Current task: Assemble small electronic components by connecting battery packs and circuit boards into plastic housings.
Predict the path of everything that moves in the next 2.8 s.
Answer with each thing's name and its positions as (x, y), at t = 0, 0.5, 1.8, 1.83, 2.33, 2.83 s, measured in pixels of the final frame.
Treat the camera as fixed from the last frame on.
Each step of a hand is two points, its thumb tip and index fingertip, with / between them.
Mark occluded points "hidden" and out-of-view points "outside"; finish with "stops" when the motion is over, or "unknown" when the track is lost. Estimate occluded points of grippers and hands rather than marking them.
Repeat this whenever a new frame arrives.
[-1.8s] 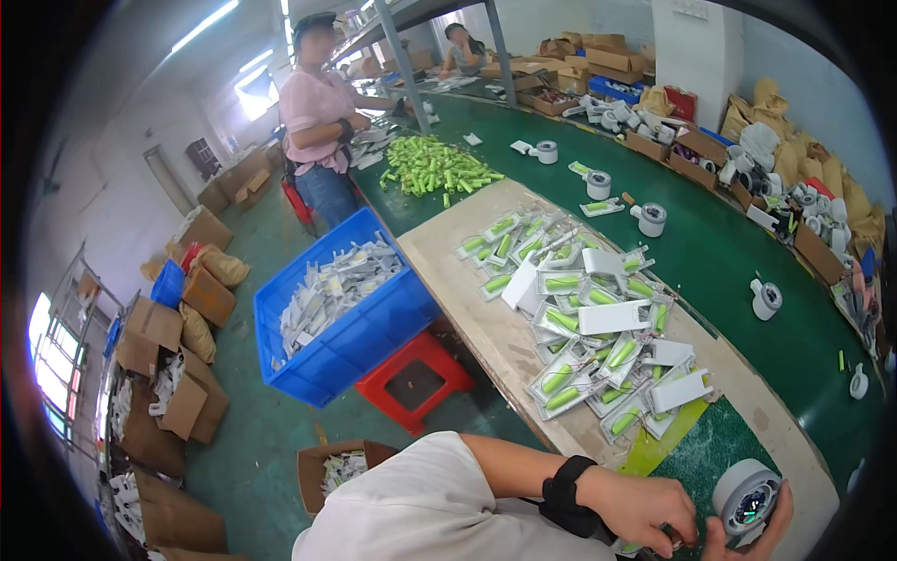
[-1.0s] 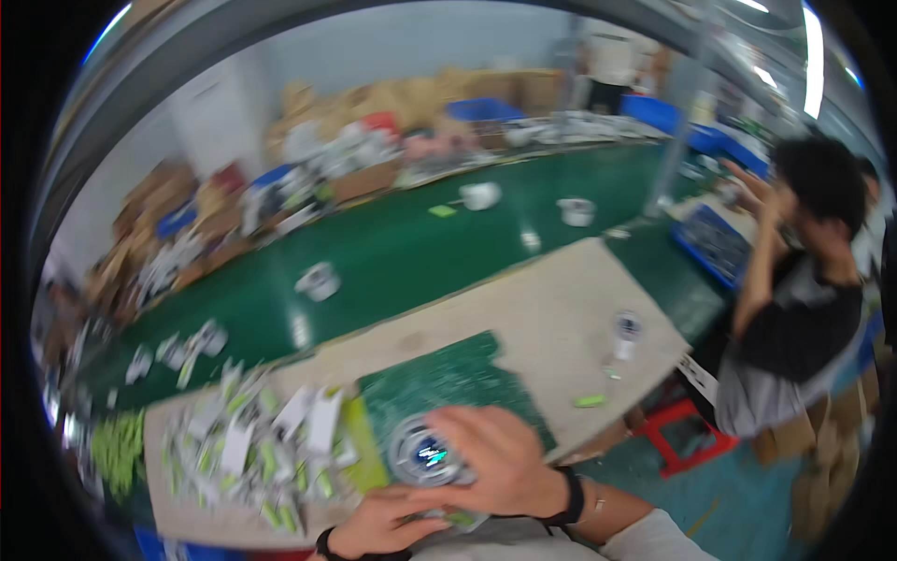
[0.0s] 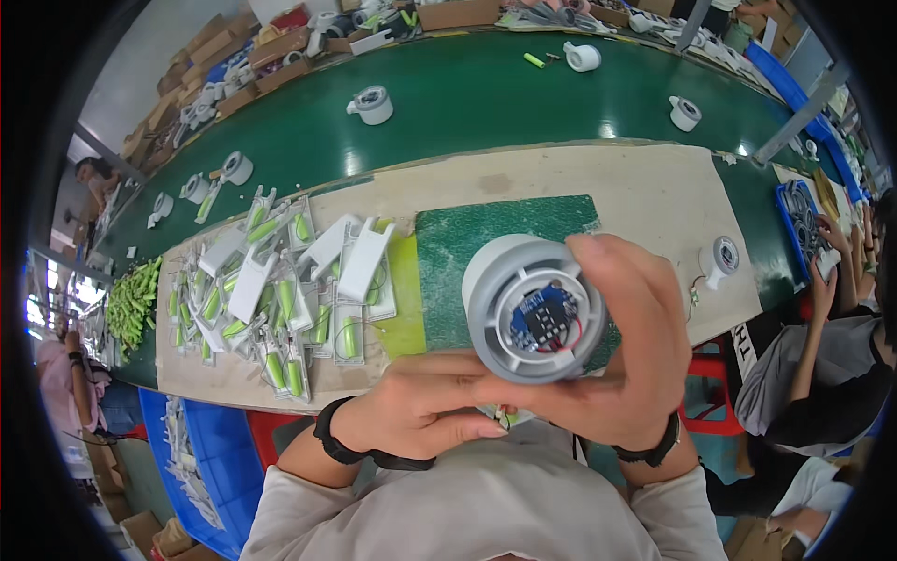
white and grey round fan head: (534, 309) (529, 277) (517, 194) (517, 191) (569, 143) (485, 48)
white handle shell with green battery: (507, 415) (509, 387) (510, 296) (509, 291) (481, 234) (454, 180)
left hand: (499, 432)/(525, 394) (504, 400)/(520, 367) (503, 304)/(511, 276) (503, 297)/(511, 269) (513, 271)/(556, 235) (466, 143)/(469, 136)
right hand: (492, 388)/(586, 247) (498, 332)/(562, 215) (502, 232)/(538, 132) (503, 228)/(538, 129) (537, 205)/(586, 50) (464, 78)/(497, 8)

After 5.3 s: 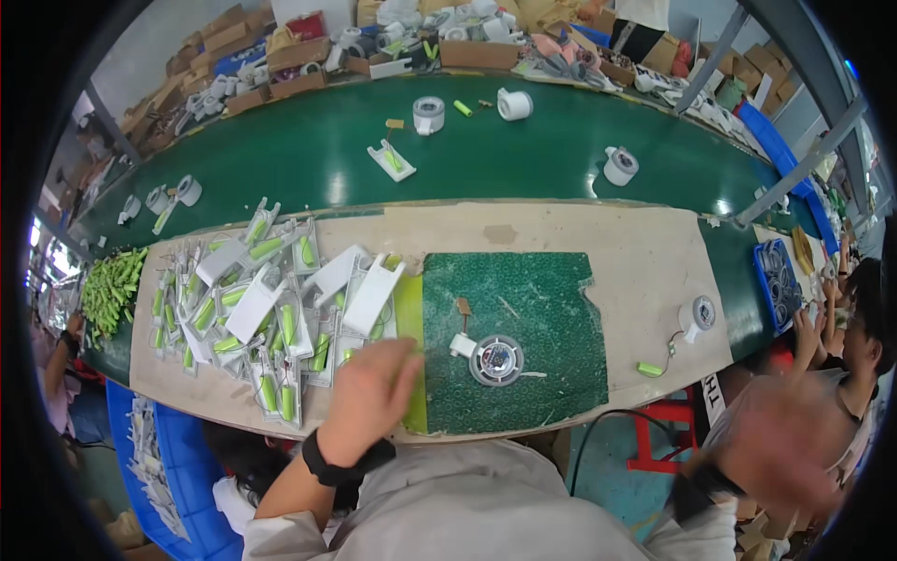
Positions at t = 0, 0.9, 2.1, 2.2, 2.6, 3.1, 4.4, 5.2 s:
white and grey round fan head: (495, 360) (481, 385) (483, 377) (485, 383) (490, 381) (485, 383) (452, 403) (585, 467)
white handle shell with green battery: (373, 295) (362, 305) (502, 308) (496, 323) (481, 314) (488, 303) (451, 317) (470, 324)
left hand: (426, 373)/(415, 339) (443, 399)/(456, 370) (423, 351)/(424, 332) (434, 341)/(437, 323) (445, 333)/(449, 313) (450, 337)/(452, 322) (443, 351)/(449, 324) (464, 422)/(462, 361)
right hand: (652, 398)/(645, 366) (393, 294)/(401, 289) (505, 329)/(504, 321) (495, 333)/(494, 328) (473, 332)/(473, 331) (471, 338)/(468, 332) (464, 437)/(452, 386) (623, 481)/(577, 448)

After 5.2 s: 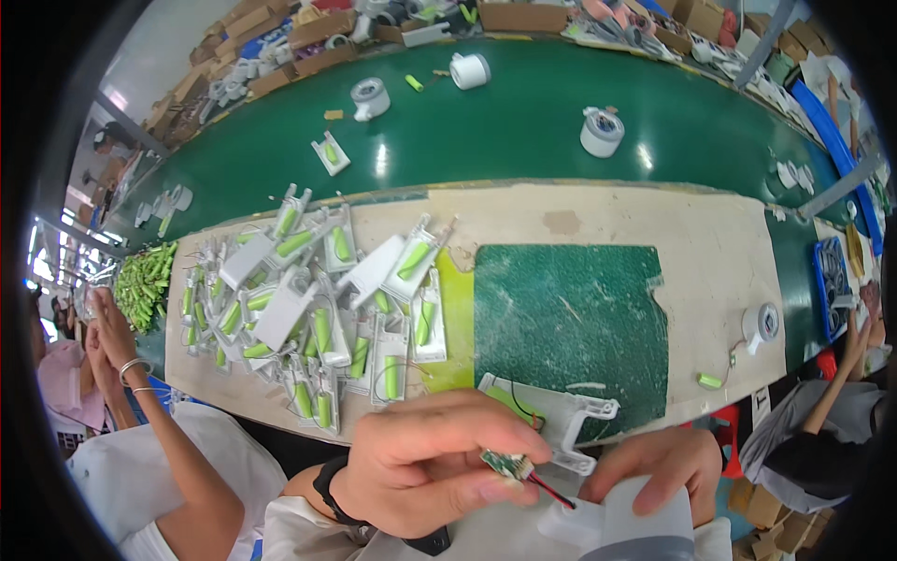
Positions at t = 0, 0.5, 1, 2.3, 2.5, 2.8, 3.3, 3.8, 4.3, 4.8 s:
white and grey round fan head: (638, 522) (659, 505) (656, 427) (488, 130) (474, 131) stops
white handle shell with green battery: (547, 418) (548, 414) (530, 205) (472, 100) (466, 105) stops
white and grey round fan head: (469, 70) (469, 70) (469, 70) (429, 76) (428, 53) outside (603, 343) (549, 379) (564, 333) (555, 308)
green wired battery: (413, 83) (413, 83) (413, 83) hidden hidden outside (637, 352) (631, 354) (628, 356) (588, 369)
white and grey round fan head: (601, 132) (601, 132) (601, 132) (601, 132) (601, 132) (573, 99) (714, 300) (706, 314) stops
left hand: (519, 498)/(527, 430) (530, 490)/(570, 411) (556, 355)/(606, 287) (432, 96)/(431, 63) (431, 75)/(431, 37) outside (567, 376)/(628, 319) (525, 409)/(549, 354) (524, 347)/(568, 308) (439, 262)/(425, 225)
right hand: (670, 543)/(637, 516) (692, 525)/(656, 515) (672, 402)/(667, 379) (487, 154)/(499, 121) (514, 141)/(520, 103) (545, 142)/(546, 109) (701, 325)/(700, 282) (566, 404)/(571, 368) (628, 370)/(631, 357) (584, 386)/(600, 369)

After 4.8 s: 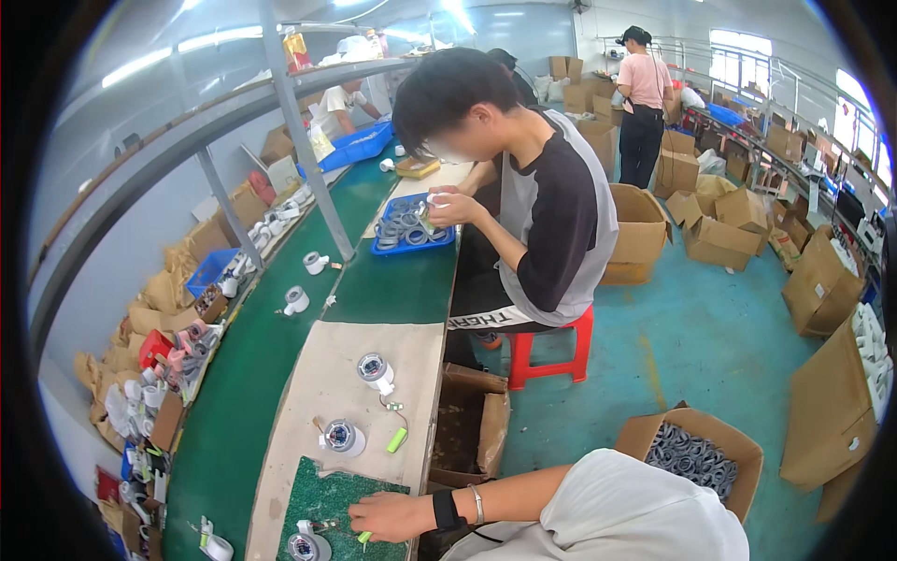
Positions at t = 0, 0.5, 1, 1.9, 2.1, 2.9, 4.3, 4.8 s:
green wired battery: (364, 536) (367, 540) (380, 524) stops
white and grey round fan head: (342, 438) (342, 438) (342, 438) (342, 438) (342, 438) (342, 438) hidden (341, 469)
white handle shell with green battery: hidden hidden outside (380, 556) outside (392, 508) (387, 457) (359, 488)
left hand: outside outside outside outside/(376, 560) outside (301, 456)/(291, 448) (355, 471)/(348, 463) (344, 488)/(334, 475)
right hand: (377, 541)/(364, 529) (390, 548)/(380, 539) (337, 546)/(317, 528) (384, 547)/(381, 551) (379, 549)/(377, 553) (391, 493)/(383, 494) (376, 447)/(377, 445) (348, 479)/(344, 476)

